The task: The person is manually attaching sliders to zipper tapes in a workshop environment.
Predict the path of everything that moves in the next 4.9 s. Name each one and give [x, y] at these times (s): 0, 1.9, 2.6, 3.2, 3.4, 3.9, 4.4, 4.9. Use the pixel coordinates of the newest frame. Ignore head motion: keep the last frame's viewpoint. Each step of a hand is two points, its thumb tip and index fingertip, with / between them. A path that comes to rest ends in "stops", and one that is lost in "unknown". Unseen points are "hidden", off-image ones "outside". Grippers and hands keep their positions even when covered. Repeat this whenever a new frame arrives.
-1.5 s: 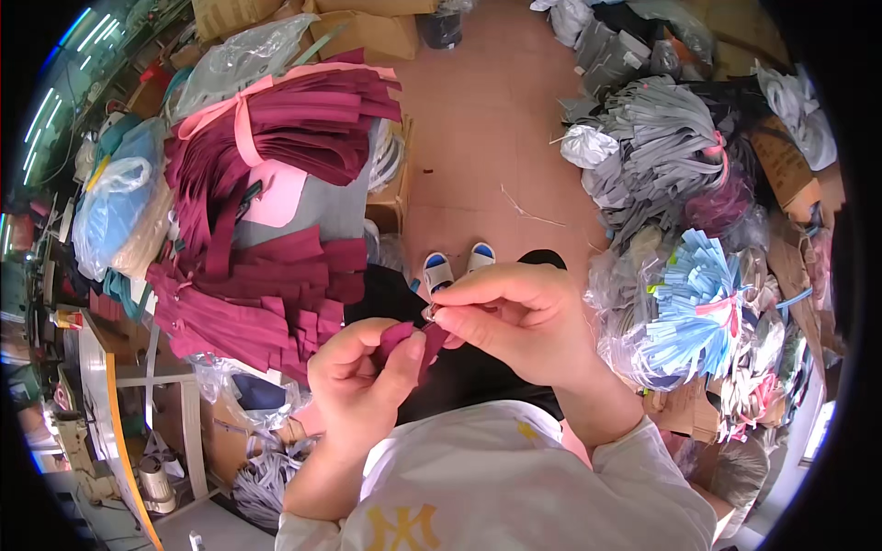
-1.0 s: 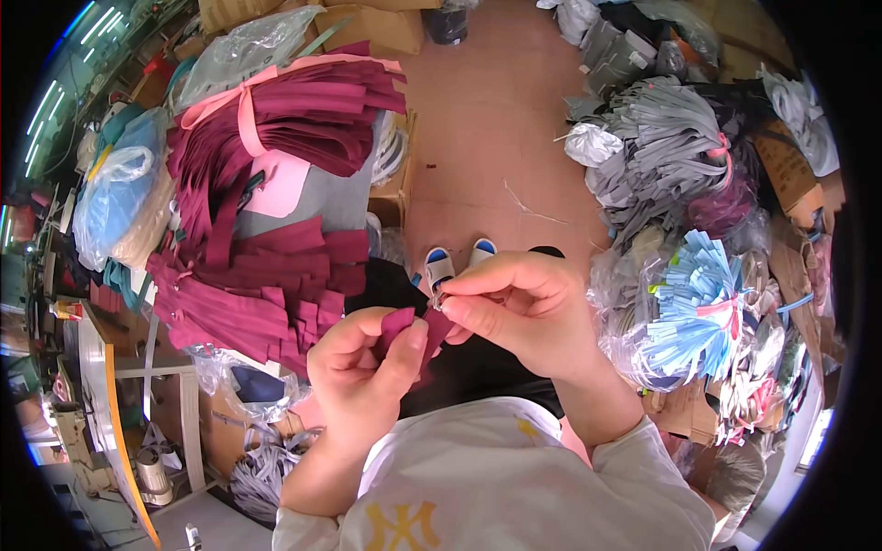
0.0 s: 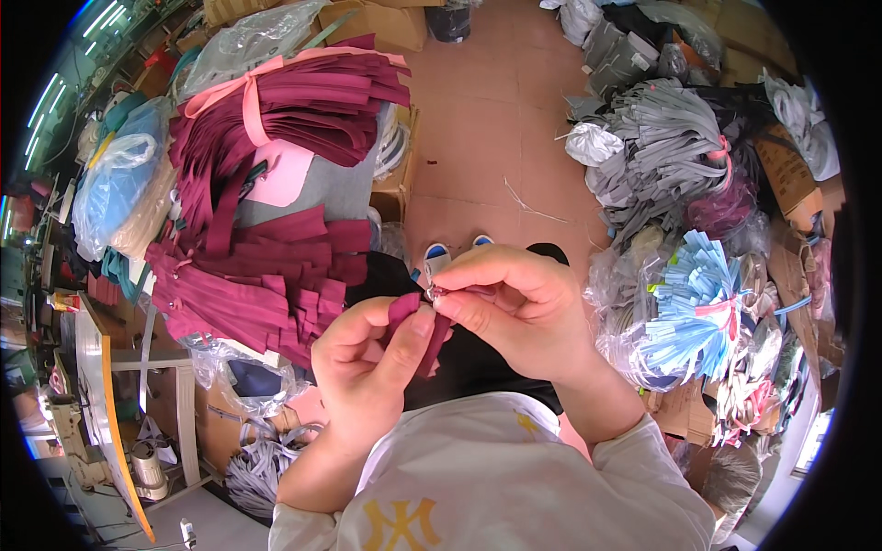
maroon zipper tape: [420, 322] [416, 322] [416, 321] [420, 324] [420, 330] [412, 341] [418, 334] [418, 328]
metal zipper slider with maroon pull: [434, 292] [424, 283] [422, 286] [420, 291] [416, 295] [408, 304] [400, 305] [395, 306]
left hand: [415, 319]/[417, 304] [412, 322]/[421, 305] [410, 318]/[420, 301] [407, 316]/[399, 309] [405, 319]/[397, 309] [393, 319]/[393, 311] [385, 321]/[393, 308] [403, 326]/[395, 295]
right hand: [448, 305]/[437, 280] [448, 302]/[440, 276] [441, 303]/[432, 283] [433, 305]/[425, 283] [430, 306]/[422, 286] [424, 312]/[417, 295] [430, 316]/[427, 281] [425, 317]/[424, 282]

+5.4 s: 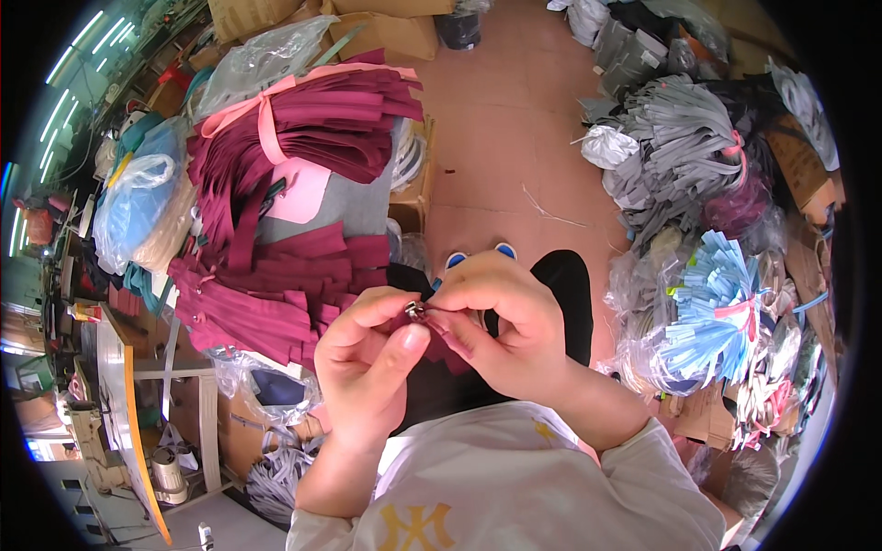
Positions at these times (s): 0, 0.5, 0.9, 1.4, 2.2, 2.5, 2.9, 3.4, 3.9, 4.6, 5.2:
maroon zipper tape: [438, 344] [435, 351] [444, 346] [442, 345] [423, 336] [423, 336] [420, 340] [420, 337] [426, 334] [437, 344] [431, 351]
metal zipper slider with maroon pull: [415, 310] [425, 304] [432, 300] [429, 307] [400, 309] [403, 314] [409, 319] [399, 322] [411, 322] [446, 385] [440, 392]
left hand: [418, 336]/[409, 294] [419, 336]/[400, 293] [429, 336]/[419, 319] [417, 321]/[418, 292] [383, 317]/[399, 298] [396, 319]/[400, 310] [389, 323]/[397, 321] [391, 325]/[397, 315] [402, 336]/[400, 318] [443, 382]/[438, 369] [445, 382]/[438, 370]
right hand: [440, 313]/[443, 300] [445, 325]/[425, 295] [445, 314]/[446, 294] [453, 314]/[445, 291] [430, 326]/[438, 313] [433, 330]/[443, 320] [439, 336]/[446, 324] [434, 335]/[441, 320] [443, 340]/[444, 321] [457, 367]/[446, 354] [450, 374]/[444, 362]

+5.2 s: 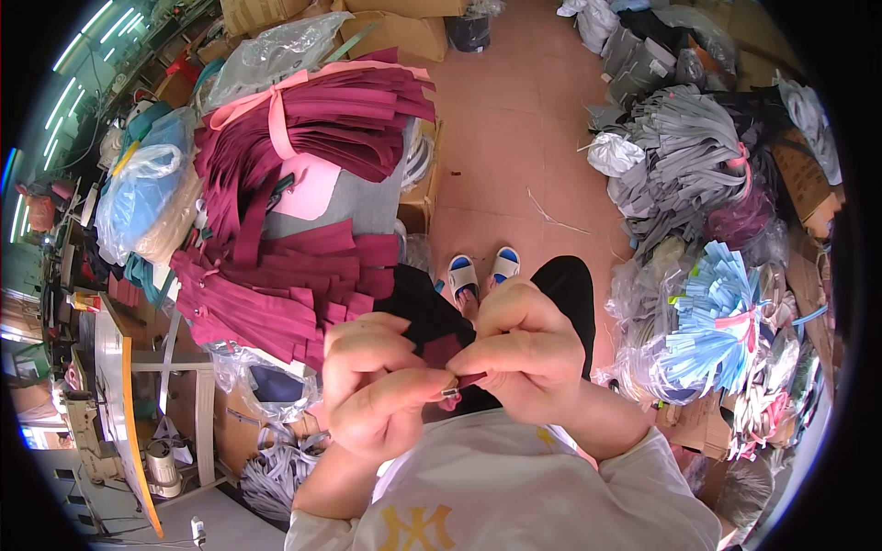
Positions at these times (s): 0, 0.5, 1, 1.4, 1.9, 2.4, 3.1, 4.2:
maroon zipper tape: [441, 353] [445, 317] [437, 325] [440, 303] [436, 320] [447, 303] [442, 316] [455, 327]
metal zipper slider with maroon pull: [449, 394] [446, 354] [447, 363] [443, 346] [444, 350] [442, 338] [438, 334] [447, 351]
left hand: [454, 384]/[449, 372] [441, 362]/[431, 343] [447, 373]/[438, 361] [439, 361]/[436, 354] [440, 366]/[429, 354] [441, 361]/[434, 353] [431, 354]/[421, 330] [443, 364]/[438, 363]
right hand: [459, 376]/[455, 364] [461, 364]/[462, 335] [466, 373]/[463, 351] [458, 355]/[461, 343] [464, 352]/[460, 333] [459, 345]/[461, 336] [464, 343]/[456, 320] [465, 359]/[470, 355]

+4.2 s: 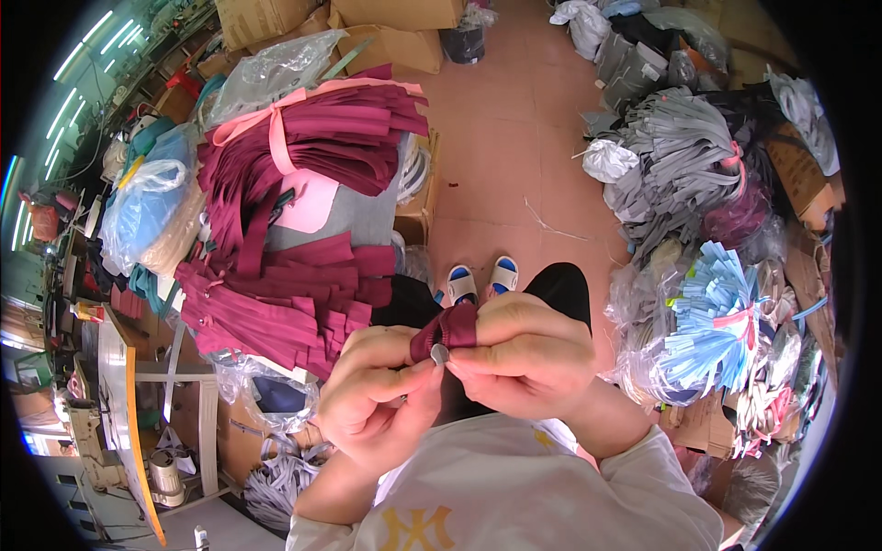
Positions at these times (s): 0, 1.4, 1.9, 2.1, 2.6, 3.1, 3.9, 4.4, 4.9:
maroon zipper tape: [446, 331] [438, 339] [447, 364] [441, 353] [441, 351] [442, 345] [418, 385] [411, 394] [361, 388]
metal zipper slider with maroon pull: [440, 354] [425, 345] [425, 324] [419, 326] [423, 323] [420, 349] [419, 370] [398, 380] [377, 396]
left hand: [437, 367]/[431, 365] [414, 368]/[405, 346] [407, 341]/[413, 316] [402, 342]/[405, 317] [409, 335]/[415, 329] [408, 337]/[405, 331] [378, 339]/[387, 333] [381, 343]/[395, 337] [287, 369]/[304, 347]
right hand: [457, 361]/[460, 356] [453, 353]/[448, 326] [452, 325]/[438, 315] [454, 354]/[449, 304] [435, 340]/[451, 320] [430, 364]/[436, 352] [445, 379]/[440, 359] [434, 389]/[432, 349] [412, 404]/[416, 388]

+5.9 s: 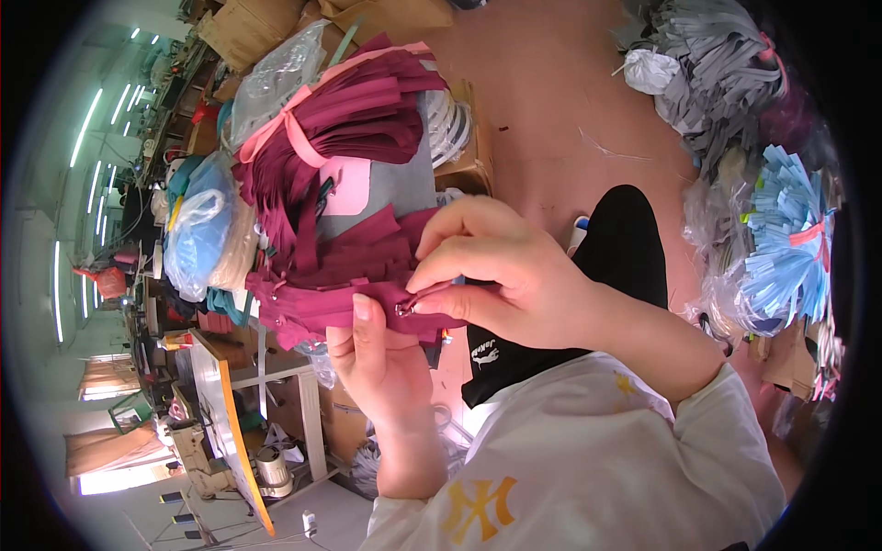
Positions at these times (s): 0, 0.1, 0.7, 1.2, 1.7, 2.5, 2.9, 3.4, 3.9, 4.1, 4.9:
maroon zipper tape: [391, 309] [386, 296] [386, 312] [390, 306] [400, 294] [368, 294] [358, 295] [312, 299] [326, 294] [334, 293] [323, 278]
metal zipper slider with maroon pull: [404, 309] [397, 292] [404, 317] [404, 314] [401, 298] [373, 313] [368, 332] [280, 289] [287, 283] [293, 283] [284, 272]
left hand: [357, 307]/[351, 281] [356, 307]/[350, 282] [294, 314]/[305, 278] [284, 294]/[300, 257] [339, 275]/[345, 244] [311, 289]/[322, 267] [320, 301]/[329, 284] [236, 297]/[246, 303] [275, 279]/[266, 263] [280, 280]/[276, 265] [310, 329]/[313, 327]
right hand: [436, 306]/[420, 275] [434, 291]/[428, 271] [461, 320]/[444, 310] [446, 334]/[412, 295] [428, 296]/[411, 287] [390, 304]/[393, 321] [379, 333]/[388, 332] [329, 311]/[331, 270] [383, 313]/[360, 299] [391, 317]/[372, 303] [299, 266]/[306, 257]

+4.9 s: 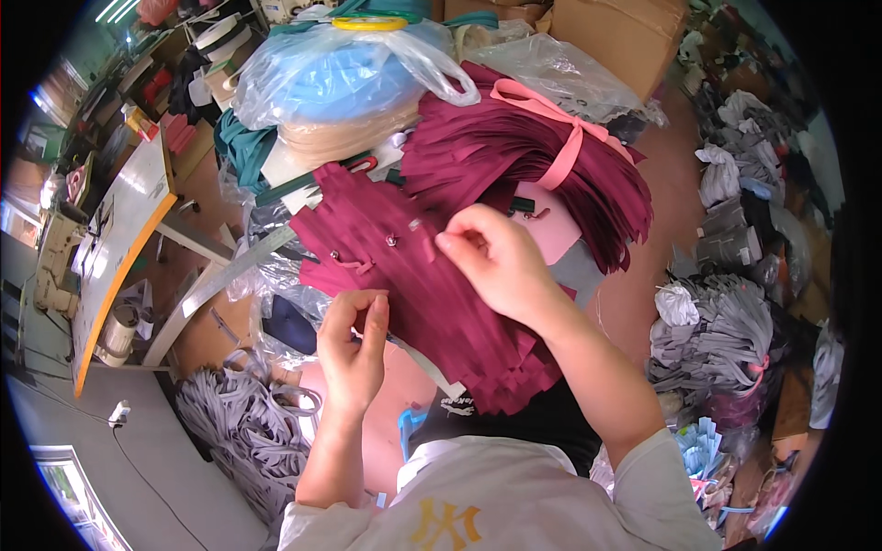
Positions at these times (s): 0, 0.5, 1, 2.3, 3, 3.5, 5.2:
maroon zipper tape: [434, 264] [464, 313] [469, 315] [451, 307] [417, 292] [436, 299] hidden
metal zipper slider with maroon pull: [415, 225] [470, 326] [484, 338] [474, 342] hidden hidden hidden
left hand: [380, 302]/[379, 300] [440, 317]/[472, 306] [466, 327]/[483, 321] [448, 304]/[460, 313] [353, 216]/[309, 203] [398, 210]/[362, 181] [470, 279]/[464, 264]
right hand: [445, 241]/[455, 239] [503, 354]/[506, 300] [511, 342]/[510, 290] [489, 340]/[482, 287] [472, 327]/[478, 305] [521, 163]/[514, 141] [528, 219]/[522, 206]

